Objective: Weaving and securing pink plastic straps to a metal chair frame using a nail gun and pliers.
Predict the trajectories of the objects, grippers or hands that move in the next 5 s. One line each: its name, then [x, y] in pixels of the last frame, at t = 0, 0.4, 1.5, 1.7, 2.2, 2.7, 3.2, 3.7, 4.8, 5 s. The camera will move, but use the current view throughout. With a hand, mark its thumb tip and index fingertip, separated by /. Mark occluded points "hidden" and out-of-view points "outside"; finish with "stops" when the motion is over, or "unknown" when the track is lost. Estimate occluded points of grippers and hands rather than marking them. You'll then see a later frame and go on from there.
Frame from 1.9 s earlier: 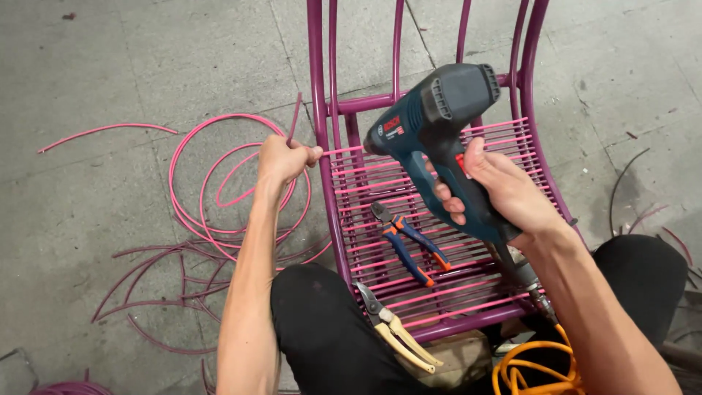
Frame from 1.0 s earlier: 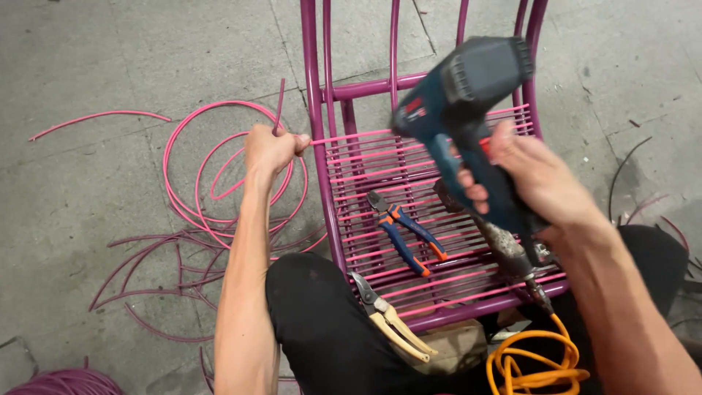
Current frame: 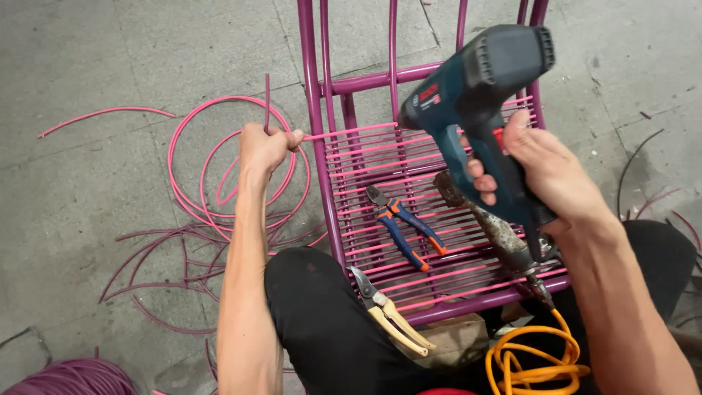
blue and black Bosch heat gun: [477, 101] [487, 99] [628, 82] [557, 164] hidden hidden hidden hidden hidden hidden
long pink plastic strap: [311, 137] [308, 139] [322, 131] [322, 131] [322, 131] [322, 131] [322, 131] [337, 115] [347, 112] [346, 111]
short purple plastic strap: [268, 108] [264, 111] [275, 100] [359, 83] [395, 120] [393, 117] [386, 121] [395, 122] [396, 133] [395, 133]
left hand: [300, 137]/[291, 147] [297, 137]/[289, 149] [278, 118]/[280, 112] [364, 115]/[356, 108] [392, 126]/[392, 121] [390, 131]/[385, 125] [393, 126]/[393, 119] [388, 117]/[385, 118] [397, 136]/[388, 129] [398, 134]/[391, 123]
right hand: [511, 120]/[473, 140] [518, 115]/[474, 140] [615, 142]/[616, 140] [560, 182]/[563, 177] [556, 130]/[550, 136] [417, 131]/[413, 126] [409, 126]/[409, 119] [415, 117]/[405, 118] [411, 127]/[408, 116] [408, 132]/[405, 125]

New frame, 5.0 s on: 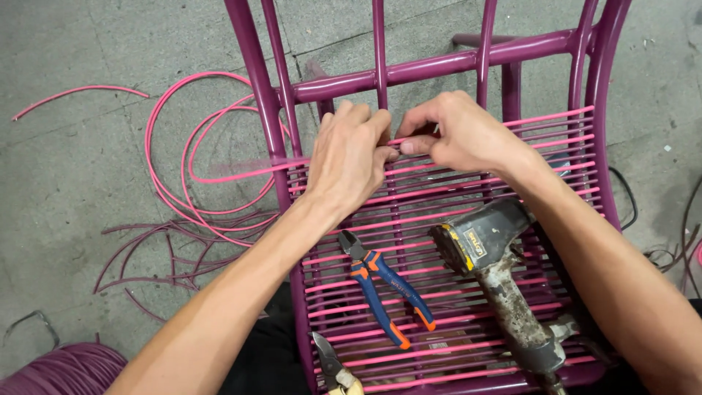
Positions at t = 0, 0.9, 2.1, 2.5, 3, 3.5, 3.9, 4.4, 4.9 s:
worn grey pneumatic nail gun: [500, 274] [500, 274] [500, 274] [500, 274] [500, 274] [500, 274] [500, 274] [578, 230] [482, 170]
long pink plastic strap: [287, 166] [292, 147] [290, 156] [290, 160] [289, 156] [289, 164] [287, 164] [267, 159] [260, 149]
short purple plastic strap: [386, 151] [374, 158] [291, 188] [286, 197] [286, 192] [288, 195] [288, 191] [282, 191] [281, 188]
left hand: [390, 153]/[379, 141] [368, 158]/[385, 144] [360, 170]/[390, 143] [362, 175]/[392, 145] [367, 178]/[388, 152] [365, 182]/[389, 152] [364, 178]/[387, 147] [363, 176]/[380, 143] [363, 171]/[376, 141]
right hand: [404, 150]/[402, 138] [437, 160]/[410, 144] [440, 160]/[406, 142] [441, 156]/[404, 135] [443, 162]/[408, 141] [425, 166]/[412, 149] [494, 285]/[533, 217] [534, 271]/[553, 241] [461, 205]/[473, 212]

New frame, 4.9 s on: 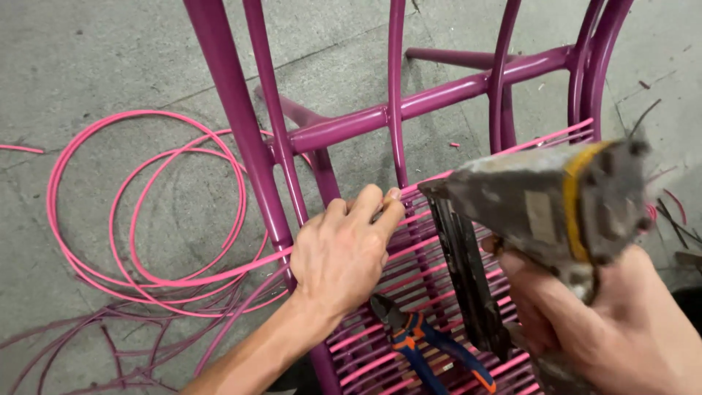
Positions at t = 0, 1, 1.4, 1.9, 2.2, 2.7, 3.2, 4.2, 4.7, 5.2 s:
worn grey pneumatic nail gun: [537, 230] [500, 229] [501, 225] [597, 284] [564, 301] stops
blue and orange cutting pliers: [424, 343] [424, 343] [424, 343] [424, 343] [424, 343] [424, 343] [424, 343] [422, 260] [420, 299] [432, 359]
long pink plastic strap: [280, 253] [277, 254] [278, 254] [280, 262] [285, 271] [281, 271] [283, 261] [260, 264] [286, 234] [262, 268]
short purple plastic strap: [283, 270] [280, 269] [280, 268] [285, 278] [294, 290] [290, 289] [391, 204] [386, 172] [400, 151] [381, 198]
left hand: [379, 232]/[394, 197] [382, 225]/[386, 200] [380, 221]/[388, 195] [377, 237]/[397, 200] [377, 237]/[391, 209] [375, 244]/[388, 217] [418, 215]/[420, 186] [393, 188]/[386, 206] [398, 175]/[390, 184] [395, 196]/[399, 189]
right hand: [513, 268]/[525, 272] [480, 267]/[485, 266] [477, 271]/[485, 278] [562, 333]/[581, 335] [534, 347]/[594, 281] [457, 204]/[446, 189] [419, 392]/[433, 299] [440, 242]/[396, 248] [465, 357]/[467, 295] outside/[465, 334]

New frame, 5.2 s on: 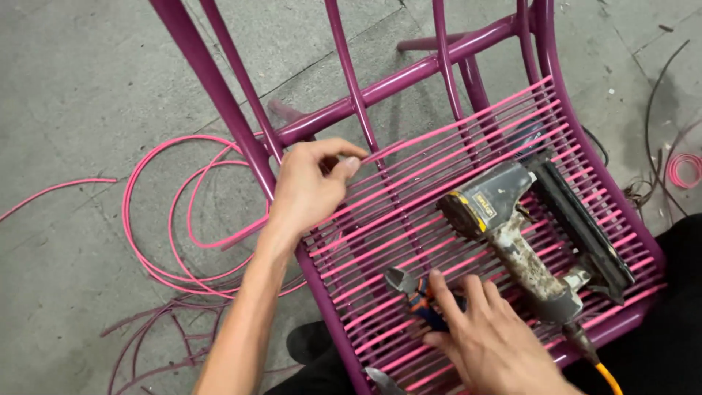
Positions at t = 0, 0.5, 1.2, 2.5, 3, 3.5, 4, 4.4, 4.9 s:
worn grey pneumatic nail gun: [513, 225] [513, 225] [513, 225] [513, 225] [513, 225] [483, 193] [442, 185] [431, 183] [442, 179]
long pink plastic strap: [258, 225] [265, 221] [287, 220] [263, 219] [259, 224] [233, 236] [210, 246] stops
short purple plastic strap: [346, 162] [275, 207] [291, 209] [381, 173] [375, 177] [377, 172] hidden hidden hidden
left hand: [354, 159]/[360, 153] [358, 178]/[359, 167] [366, 181]/[368, 170] [349, 197]/[375, 169] [345, 197]/[373, 167] [339, 199]/[368, 166] [335, 202]/[359, 167] stops
right hand: [432, 337]/[440, 271] [390, 167]/[384, 152] [410, 164]/[389, 155] [423, 169]/[389, 153] [487, 266]/[525, 190] [459, 244]/[468, 180] [423, 230]/[424, 180] [420, 228]/[419, 179] [430, 223]/[423, 184]

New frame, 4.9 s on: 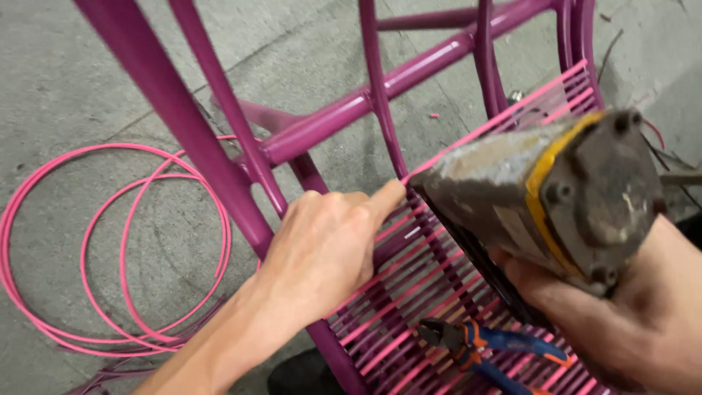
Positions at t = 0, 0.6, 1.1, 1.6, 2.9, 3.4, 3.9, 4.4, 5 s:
worn grey pneumatic nail gun: [548, 208] [648, 252] [571, 277] [564, 281] [564, 281] [564, 281] [643, 255] [469, 248] [455, 238]
long pink plastic strap: [181, 340] [193, 357] [247, 357] [282, 289] [275, 257] [275, 258] [273, 255] [282, 251] [281, 244]
short purple plastic strap: hidden hidden hidden [283, 300] [270, 270] [272, 268] [268, 269] [279, 264] [280, 255]
left hand: [362, 239]/[396, 190] [375, 221]/[391, 206] [385, 243]/[371, 236] [309, 269]/[265, 266] [277, 298]/[301, 243] [281, 273]/[303, 247] [276, 267]/[298, 245] [280, 271]/[301, 241] [283, 261]/[303, 238]
right hand: [525, 268]/[503, 212] [592, 322]/[580, 261] [558, 334]/[598, 250] [357, 234]/[342, 231] [356, 231]/[316, 223] [531, 274]/[556, 196] [586, 311]/[611, 238] [475, 337]/[502, 338] [463, 319]/[476, 310]

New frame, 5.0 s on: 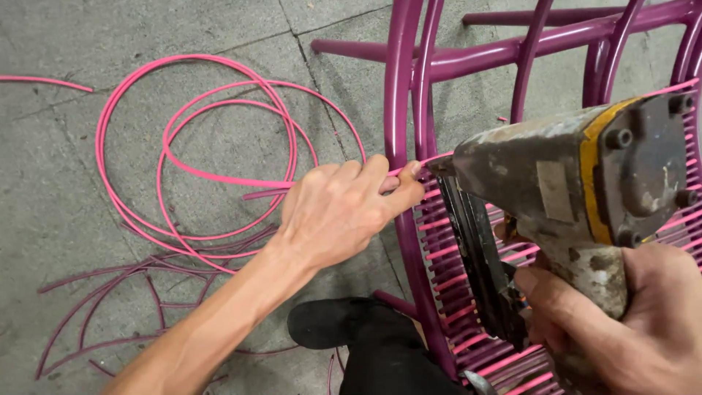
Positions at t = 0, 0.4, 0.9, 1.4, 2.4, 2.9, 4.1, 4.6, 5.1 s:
worn grey pneumatic nail gun: [565, 208] [562, 205] [563, 209] outside outside stops
cream-handled shears: [479, 383] [479, 383] [479, 383] [479, 383] outside [473, 275] [398, 226] [400, 236] [407, 227]
long pink plastic strap: [393, 174] [394, 175] [397, 177] [288, 222] [289, 243] [285, 215] [285, 213] [274, 207] [270, 198]
short purple plastic strap: [388, 184] [388, 185] [388, 187] [279, 235] [278, 226] [422, 111] [431, 100] [419, 100] [422, 87]
left hand: [389, 190]/[414, 175] [392, 189]/[411, 178] [400, 193]/[414, 188] [374, 217]/[420, 183] [392, 208]/[412, 185] [397, 177]/[381, 172] [395, 182]/[377, 175] [380, 181]/[371, 173] [373, 163]/[366, 157]
right hand: [532, 290]/[546, 287] [531, 284]/[561, 306] [522, 283]/[534, 294] outside/[696, 260] outside [455, 258]/[449, 270] [386, 237]/[401, 228] [396, 250]/[415, 240] [409, 241]/[401, 252]

